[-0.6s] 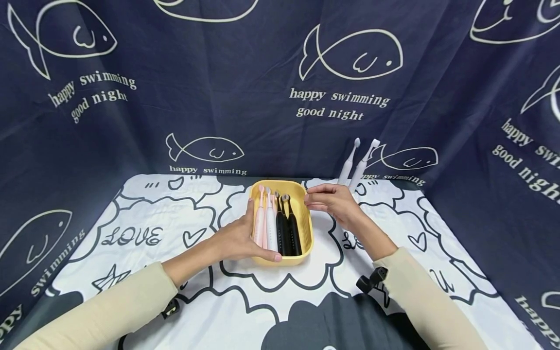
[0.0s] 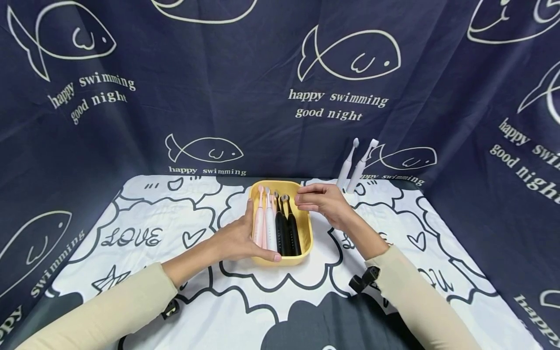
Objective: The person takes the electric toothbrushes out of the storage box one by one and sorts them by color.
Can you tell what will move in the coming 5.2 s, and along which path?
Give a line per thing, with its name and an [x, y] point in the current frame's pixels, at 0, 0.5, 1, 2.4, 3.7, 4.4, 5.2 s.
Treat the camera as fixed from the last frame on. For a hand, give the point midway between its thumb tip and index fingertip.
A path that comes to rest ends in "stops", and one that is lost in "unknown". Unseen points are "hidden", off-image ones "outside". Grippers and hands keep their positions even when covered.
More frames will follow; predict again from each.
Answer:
right hand: [303, 196] [293, 199] [282, 202] [272, 212] [269, 208] [268, 206] [274, 205]

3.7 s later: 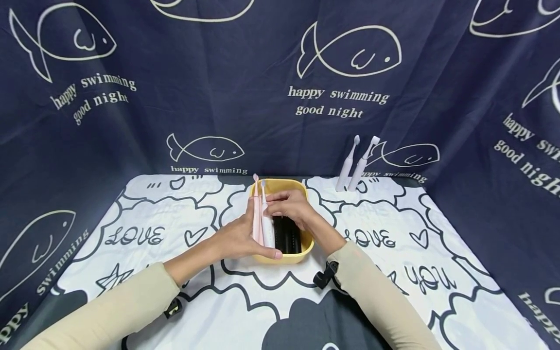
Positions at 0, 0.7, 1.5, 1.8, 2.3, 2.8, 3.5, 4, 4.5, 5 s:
white electric toothbrush: [267, 220] [266, 216] [269, 214] [273, 211] [277, 207] [282, 202] [294, 197] [305, 192] [317, 186] [326, 183]
right hand: [270, 206] [269, 205] [275, 203] [280, 198] [288, 194] [293, 192] [305, 189] [318, 184] [329, 179] [339, 177]

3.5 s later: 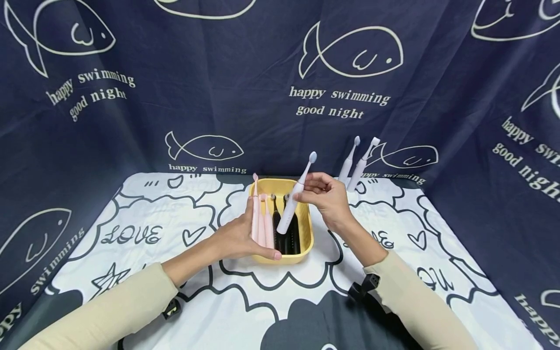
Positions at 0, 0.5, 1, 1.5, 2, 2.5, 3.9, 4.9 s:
white electric toothbrush: [294, 197] [305, 192] [317, 187] [326, 184] [336, 183] [348, 180] [355, 175] [355, 175]
right hand: [306, 189] [319, 184] [330, 180] [339, 177] [351, 174] [360, 172] [364, 170] [362, 177]

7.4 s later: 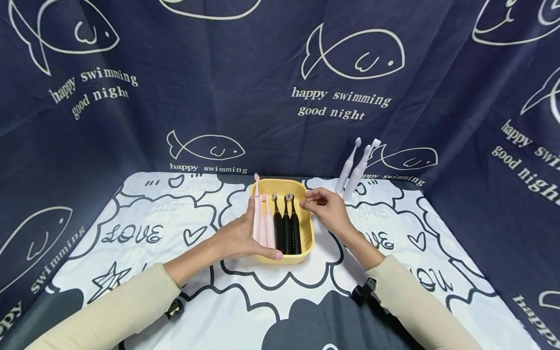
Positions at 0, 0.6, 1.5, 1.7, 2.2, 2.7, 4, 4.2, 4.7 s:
right hand: [309, 201] [295, 206] [281, 222] [281, 229] [278, 225] [272, 215] [283, 218] [283, 214] [276, 221]

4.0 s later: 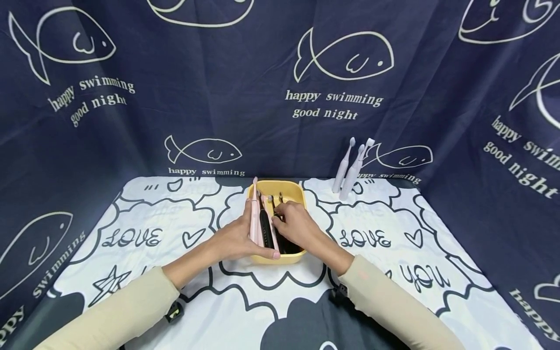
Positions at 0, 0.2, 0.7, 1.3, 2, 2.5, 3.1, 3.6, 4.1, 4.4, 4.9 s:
black electric toothbrush: [265, 224] [265, 224] [265, 224] [265, 223] [265, 221] [265, 218] [266, 213] [271, 209] [277, 205] [283, 201] [291, 199]
right hand: [279, 218] [279, 215] [272, 221] [270, 226] [270, 227] [270, 222] [272, 213] [277, 207] [284, 204] [290, 201] [299, 199]

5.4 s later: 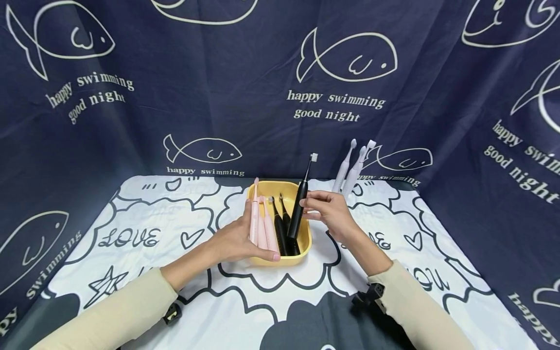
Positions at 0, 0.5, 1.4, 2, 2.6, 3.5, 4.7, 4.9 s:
black electric toothbrush: [300, 200] [310, 197] [330, 192] [349, 186] [364, 184] [375, 179] [378, 176] [378, 175]
right hand: [308, 200] [317, 198] [339, 192] [357, 187] [371, 184] [381, 181] stops

